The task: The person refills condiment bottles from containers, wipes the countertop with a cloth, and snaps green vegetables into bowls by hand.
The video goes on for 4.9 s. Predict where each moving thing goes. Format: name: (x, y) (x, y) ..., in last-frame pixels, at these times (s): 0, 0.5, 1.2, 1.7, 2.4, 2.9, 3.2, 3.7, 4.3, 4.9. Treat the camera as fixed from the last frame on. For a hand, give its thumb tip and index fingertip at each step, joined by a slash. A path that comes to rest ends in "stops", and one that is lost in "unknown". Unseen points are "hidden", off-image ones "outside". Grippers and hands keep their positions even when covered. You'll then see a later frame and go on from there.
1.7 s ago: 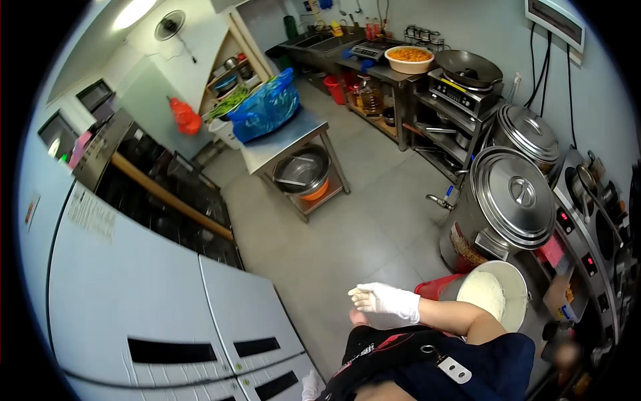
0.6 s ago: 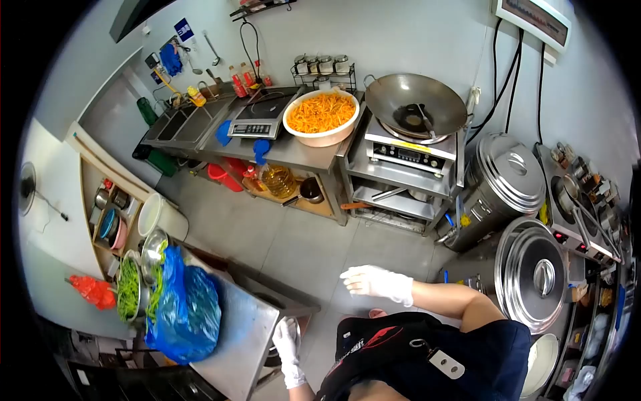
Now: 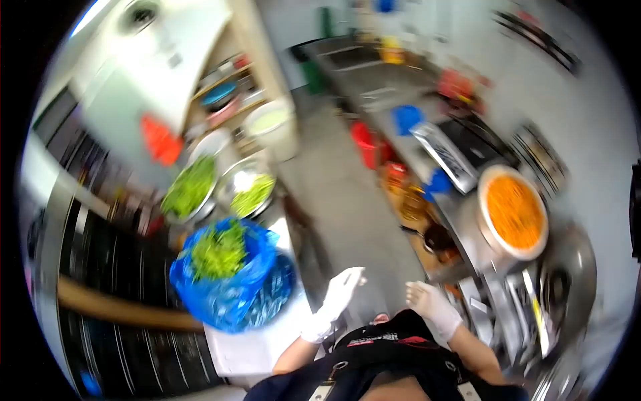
leafy water spinach stalk: hidden hidden hidden hidden (177, 238) (194, 198) (204, 190) (213, 164) hidden hidden
left hand: (357, 274)/(362, 270) (190, 254)/(208, 227) (173, 285)/(179, 270) (222, 267)/(220, 268) (196, 258)/(191, 257) (205, 230)/(196, 221) (210, 203)/(204, 202) (222, 176)/(227, 176) (231, 178)/(225, 185) (231, 269)/(231, 274)
right hand: (418, 283)/(407, 285) (339, 157)/(316, 175) (234, 179)/(235, 193) (231, 206)/(232, 212) (213, 194)/(212, 200) (197, 189)/(190, 189) (206, 181)/(201, 182) (220, 165)/(214, 169) (212, 171)/(212, 176) (224, 181)/(225, 185)

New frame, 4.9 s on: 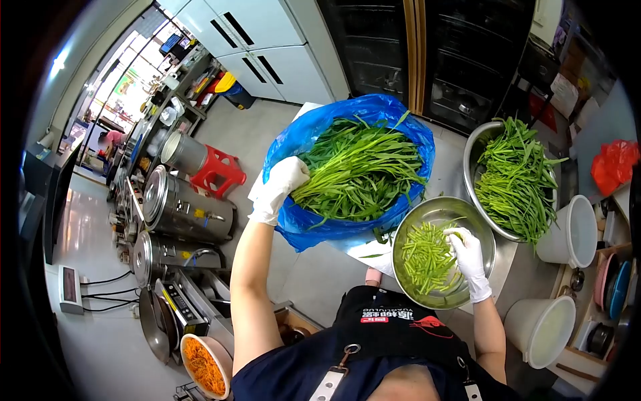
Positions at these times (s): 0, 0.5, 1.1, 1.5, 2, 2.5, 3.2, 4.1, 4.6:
leafy water spinach stalk: hidden (341, 141) (361, 140) (342, 137) (363, 163) (374, 163) (389, 146) (370, 183) (320, 179)
left hand: (306, 178)/(305, 175) (299, 154)/(302, 150) (325, 150)/(321, 148) (300, 147)/(305, 157) (337, 195)/(341, 203) (362, 186)/(360, 195) (376, 171)/(377, 177) (316, 232)/(318, 224) (262, 245)/(269, 243)
right hand: (452, 238)/(446, 234) (448, 226)/(442, 216) (434, 231)/(429, 222) (433, 236)/(428, 228) (374, 208)/(368, 187) (372, 194)/(371, 200) (430, 179)/(426, 185) (432, 179)/(430, 174) (397, 168)/(389, 156)

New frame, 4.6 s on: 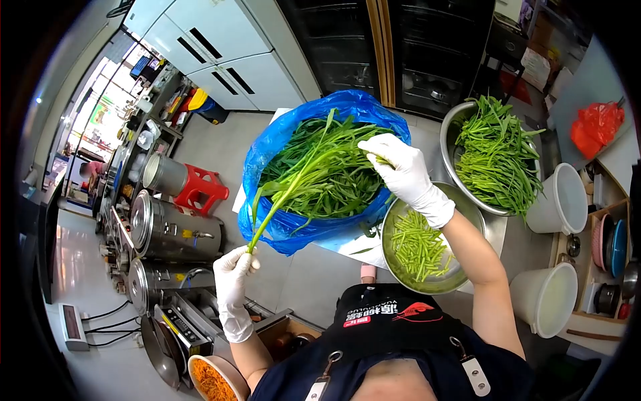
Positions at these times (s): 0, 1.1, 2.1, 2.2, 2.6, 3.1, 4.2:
leafy water spinach stalk: (298, 180) (352, 170) (377, 186) (394, 186) (388, 198) (424, 211) (496, 244)
left hand: (250, 254)/(256, 250) (303, 202)/(312, 211) (334, 198)/(339, 210) (332, 196)/(338, 208) (362, 188)/(356, 209) (402, 187)/(402, 200) (428, 239)/(432, 233)
right hand: (372, 158)/(363, 147) (379, 178)/(369, 164) (390, 173)/(388, 177) (407, 160)/(401, 166) (373, 196)/(367, 184) (409, 194)/(407, 190) (510, 212)/(503, 219)

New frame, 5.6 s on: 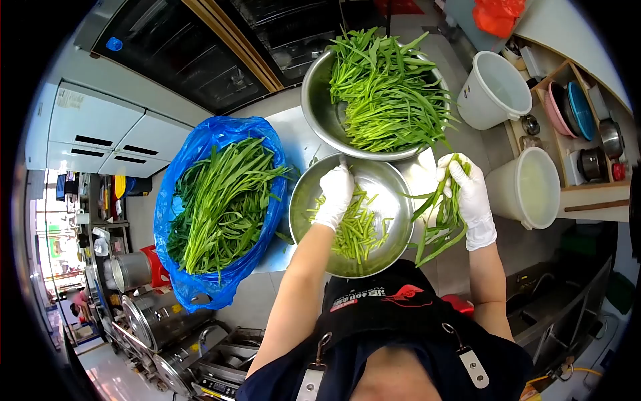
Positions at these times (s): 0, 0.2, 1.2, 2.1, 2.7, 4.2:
leafy water spinach stalk: (446, 204) (448, 202) (384, 104) hidden hidden hidden
left hand: (347, 170)/(341, 161) (336, 168)/(338, 172) (353, 132)/(356, 132) (167, 261)/(167, 258) (162, 239)/(158, 237) (199, 267)/(209, 265)
right hand: (452, 160)/(442, 165) (455, 156)/(444, 161) (365, 114)/(359, 105) (246, 180)/(247, 174) (256, 221)/(255, 213) (212, 282)/(203, 278)

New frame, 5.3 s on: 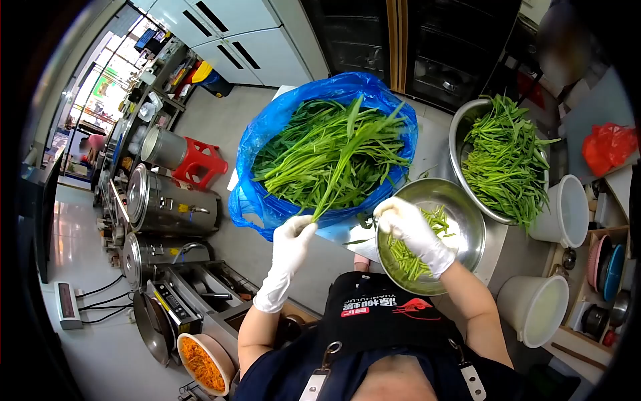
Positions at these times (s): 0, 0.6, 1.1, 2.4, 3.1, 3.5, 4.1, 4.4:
leafy water spinach stalk: (346, 158) (317, 188) (312, 209) (344, 189) (401, 171) (399, 179) (398, 182) (400, 189)
left hand: (313, 226)/(314, 220) (248, 254)/(246, 245) (244, 255)/(244, 247) (278, 201)/(281, 190) (342, 178)/(347, 171) (362, 185)/(365, 178) (360, 184)/(368, 174) (356, 184)/(373, 176)
right hand: (385, 216)/(376, 216) (368, 182)/(364, 176) (357, 186)/(348, 180) (395, 192)/(393, 188) (455, 169)/(448, 171) (420, 183)/(422, 178) (425, 185)/(421, 179) (419, 196)/(416, 189)

